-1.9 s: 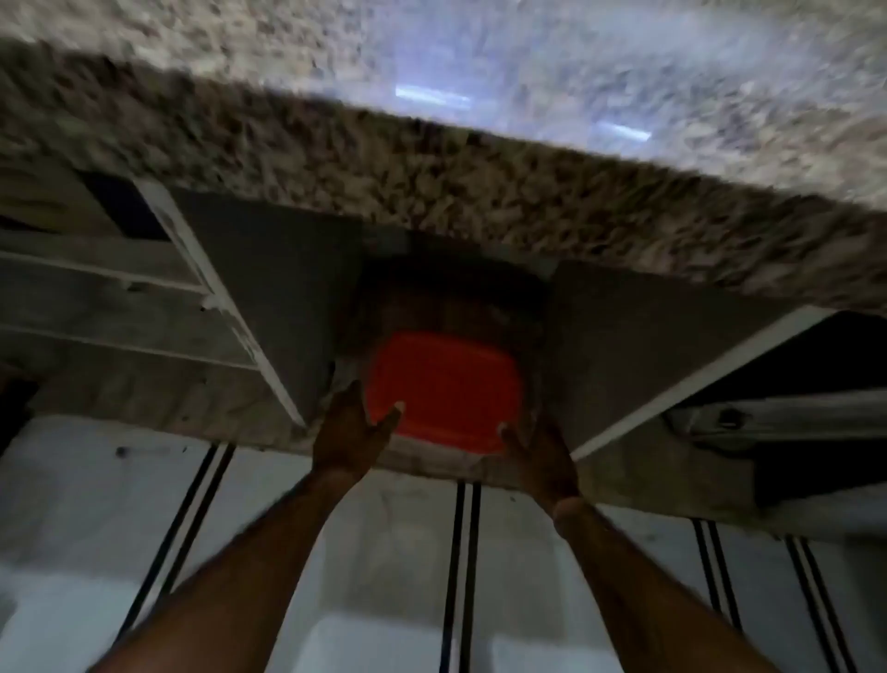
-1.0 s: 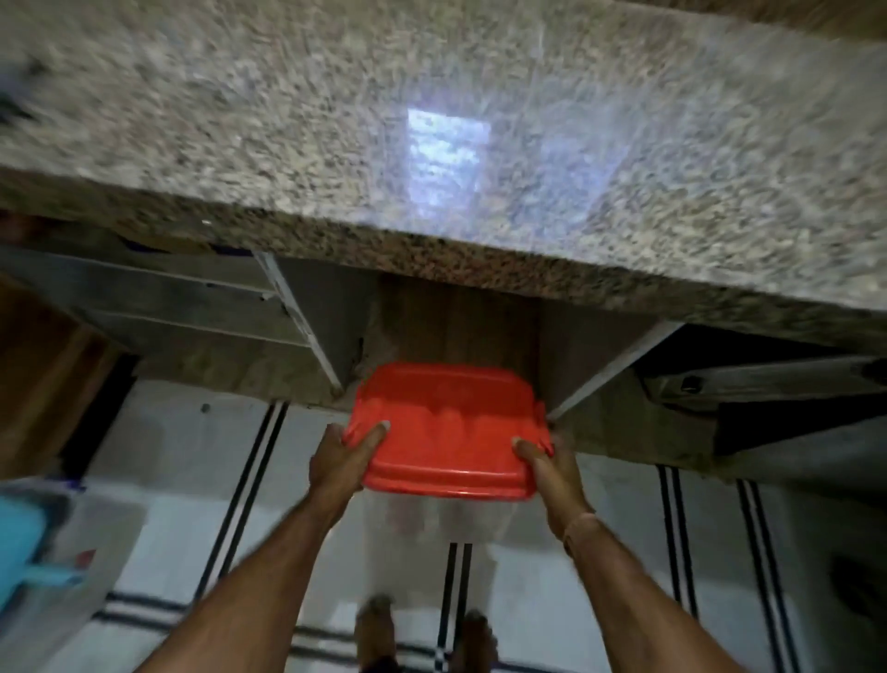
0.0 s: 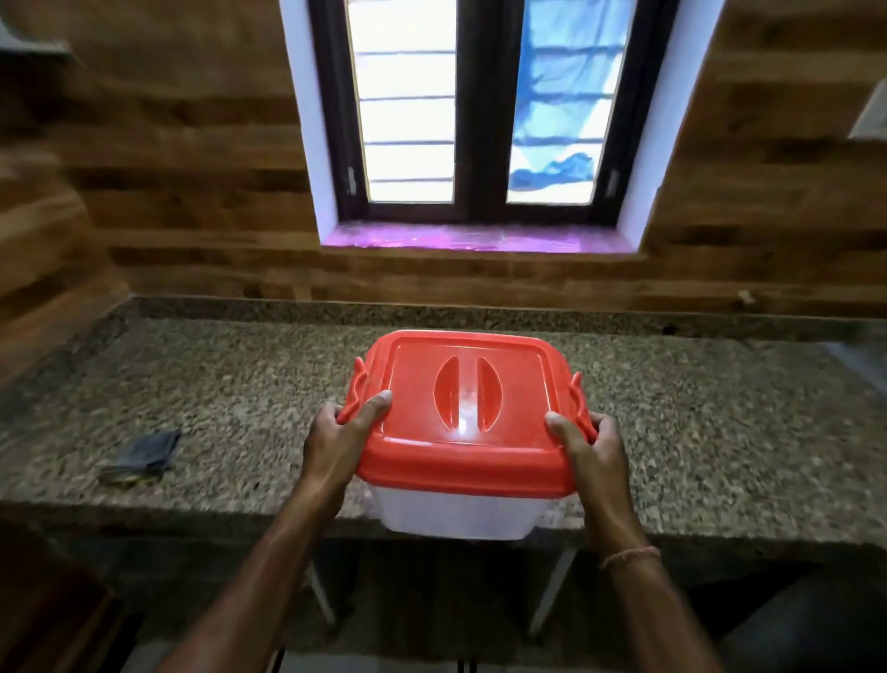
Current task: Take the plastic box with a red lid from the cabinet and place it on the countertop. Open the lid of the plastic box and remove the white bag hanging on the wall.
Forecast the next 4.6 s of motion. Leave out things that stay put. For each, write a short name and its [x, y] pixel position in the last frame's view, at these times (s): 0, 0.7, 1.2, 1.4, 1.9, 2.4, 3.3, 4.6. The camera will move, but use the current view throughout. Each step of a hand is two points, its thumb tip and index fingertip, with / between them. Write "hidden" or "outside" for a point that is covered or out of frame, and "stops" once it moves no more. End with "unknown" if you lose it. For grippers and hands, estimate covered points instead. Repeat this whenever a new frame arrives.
red plastic lid: [467, 408] [490, 339] [485, 339] [483, 334] [485, 334] [482, 330] [509, 288] [636, 426]
clear plastic box with red handles: [457, 508] [493, 404] [484, 405] [479, 400] [477, 399] [475, 397] [476, 380] [499, 356]
left hand: [387, 394]/[366, 411] [422, 318]/[414, 345] [400, 314]/[385, 327] [441, 319]/[396, 316] [440, 316]/[404, 318] [439, 323]/[413, 324] [461, 274]/[421, 267] [593, 339]/[550, 351]
right hand: [551, 414]/[573, 412] [546, 314]/[561, 329] [543, 317]/[544, 339] [554, 319]/[542, 348] [577, 318]/[574, 329] [535, 328]/[559, 326] [564, 310]/[580, 308] [673, 436]/[695, 433]

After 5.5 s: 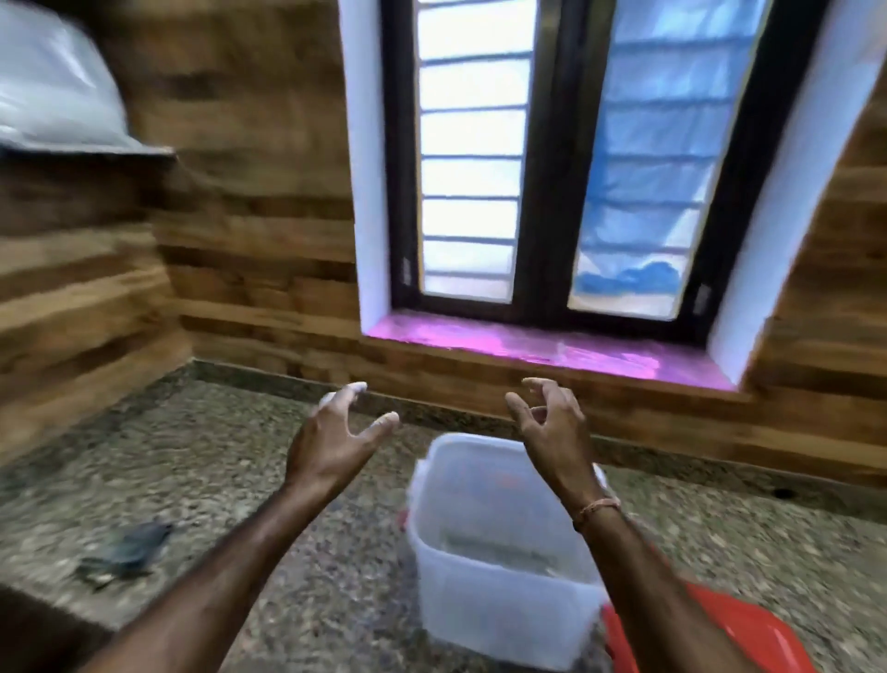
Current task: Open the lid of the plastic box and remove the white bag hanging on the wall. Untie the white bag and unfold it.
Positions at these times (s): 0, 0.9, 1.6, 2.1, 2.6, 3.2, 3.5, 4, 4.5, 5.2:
white plastic zip bag: [58, 83] [58, 83] [57, 109] [70, 100] [183, 174] [311, 456] [314, 525] [312, 509] [315, 508] [311, 533]
left hand: [400, 415]/[368, 389] outside outside outside [13, 28]/outside [224, 390]/[207, 402] [226, 486]/[204, 501] [189, 477]/[173, 484] [186, 542]/[189, 525] [218, 505]/[201, 498]
right hand: [509, 398]/[522, 389] [91, 120]/[115, 122] outside [37, 4]/[37, 3] [125, 65]/[146, 78] [319, 370]/[328, 377] [328, 447]/[331, 448] [174, 532]/[181, 506] [177, 496]/[204, 491] [294, 434]/[304, 444]

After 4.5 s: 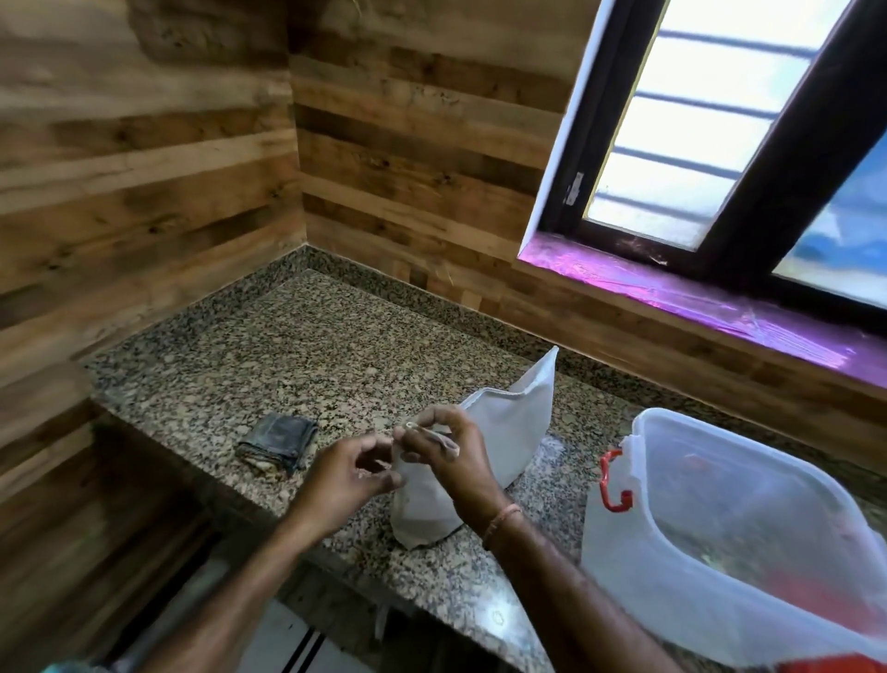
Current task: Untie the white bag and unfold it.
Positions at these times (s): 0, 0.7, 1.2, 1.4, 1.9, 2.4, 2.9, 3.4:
white plastic zip bag: [474, 447] [475, 456] [500, 446] [509, 444] [499, 446] [498, 456] [498, 461] [490, 457]
left hand: [404, 481]/[402, 462] [433, 448]/[418, 438] [449, 457]/[433, 448] [452, 462]/[444, 453] [423, 451]/[408, 447] [415, 473]/[403, 450] [404, 478]/[398, 490] [408, 491]/[412, 502]
right hand: [400, 433]/[417, 429] [498, 380]/[513, 395] [559, 349]/[569, 361] [573, 345]/[584, 355] [554, 341]/[553, 367] [549, 361]/[547, 361] [558, 379]/[555, 381] [551, 372]/[546, 375]

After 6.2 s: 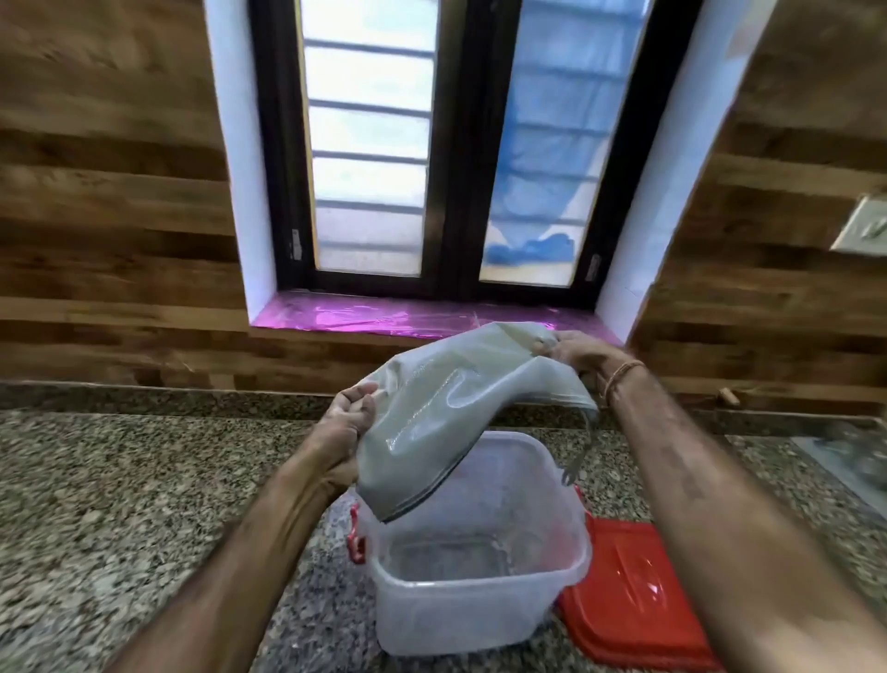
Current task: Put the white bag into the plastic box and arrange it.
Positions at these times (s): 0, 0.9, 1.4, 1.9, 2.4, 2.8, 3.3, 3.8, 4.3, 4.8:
white plastic zip bag: [450, 405] [463, 462] [468, 470] [469, 476] [476, 481] [475, 481] [487, 484] [480, 467] [481, 467] [487, 471]
left hand: [380, 397]/[377, 390] [397, 459]/[352, 423] [423, 483]/[380, 436] [394, 442]/[370, 429] [390, 450]/[385, 445] [375, 440]/[381, 442] [531, 398]/[518, 393] [491, 367]/[483, 374] [549, 350]/[535, 351] [550, 357]/[535, 360]
right hand: [537, 363]/[530, 353] [527, 437]/[536, 400] [544, 406]/[537, 409] [551, 399]/[528, 403] [548, 411]/[546, 409] [556, 403]/[565, 406] [551, 384]/[551, 389] [532, 447]/[534, 445] [527, 450]/[537, 442] [540, 440]/[545, 434]

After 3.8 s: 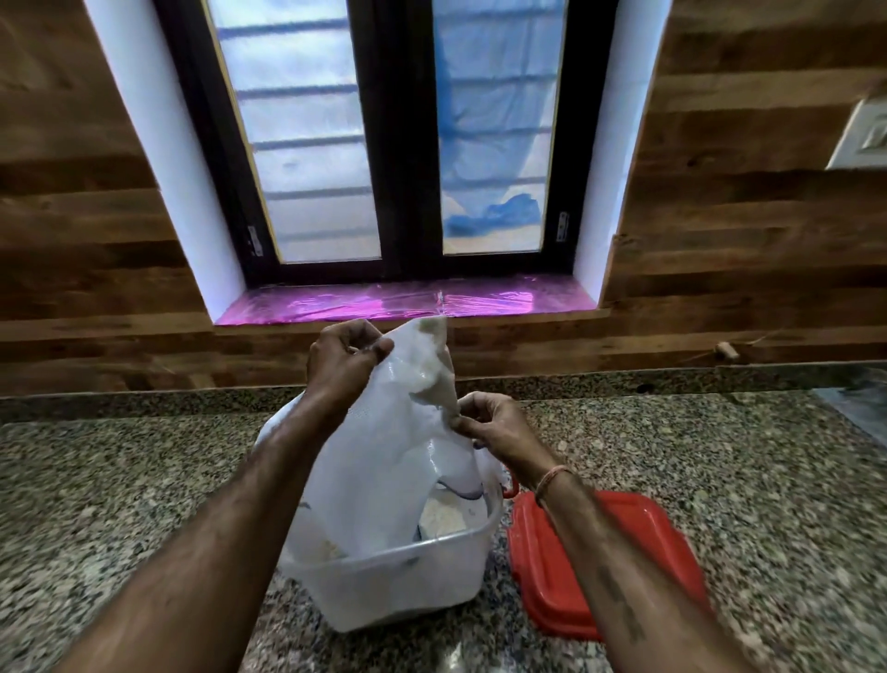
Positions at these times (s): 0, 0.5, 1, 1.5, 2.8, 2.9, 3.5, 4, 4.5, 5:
white plastic zip bag: [385, 444] [383, 444] [385, 448] [383, 458] [384, 477] [382, 466] [380, 454] [388, 435] [395, 423] [389, 431]
left hand: [390, 342]/[380, 350] [445, 318]/[433, 321] [443, 325]/[434, 330] [390, 379]/[386, 381] [350, 409]/[336, 409] [335, 391]/[322, 397] [303, 432]/[281, 403] [332, 453]/[321, 446] [336, 474]/[316, 471] [316, 484]/[298, 491]
right hand: [447, 420]/[451, 418] [441, 423]/[453, 415] [447, 412]/[461, 406] [445, 357]/[444, 348] [377, 403]/[387, 398] [384, 392]/[391, 390] [410, 380]/[412, 390] [383, 356]/[407, 369] [404, 344]/[417, 360] [406, 345]/[419, 359]

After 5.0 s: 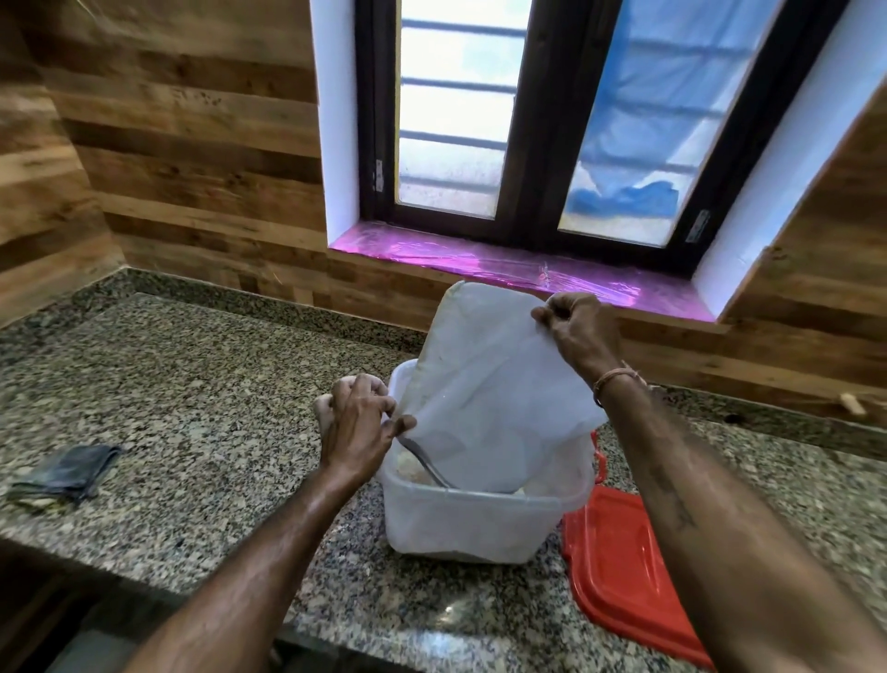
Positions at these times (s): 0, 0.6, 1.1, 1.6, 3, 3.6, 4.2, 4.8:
white plastic zip bag: [496, 386] [507, 379] [511, 393] [499, 397] [481, 386] [479, 385] [476, 379] [493, 357]
left hand: [418, 414]/[398, 417] [445, 431]/[409, 404] [435, 406]/[414, 411] [458, 348]/[446, 341] [398, 331]/[398, 333] [413, 382]/[402, 364] [403, 376]/[397, 365] [403, 359]/[401, 354]
right hand: [531, 308]/[541, 324] [554, 309]/[572, 326] [559, 325]/[552, 329] [528, 325]/[531, 326] [567, 391]/[574, 379] [576, 368]/[573, 359] [567, 389]/[563, 375] [586, 366]/[585, 363]

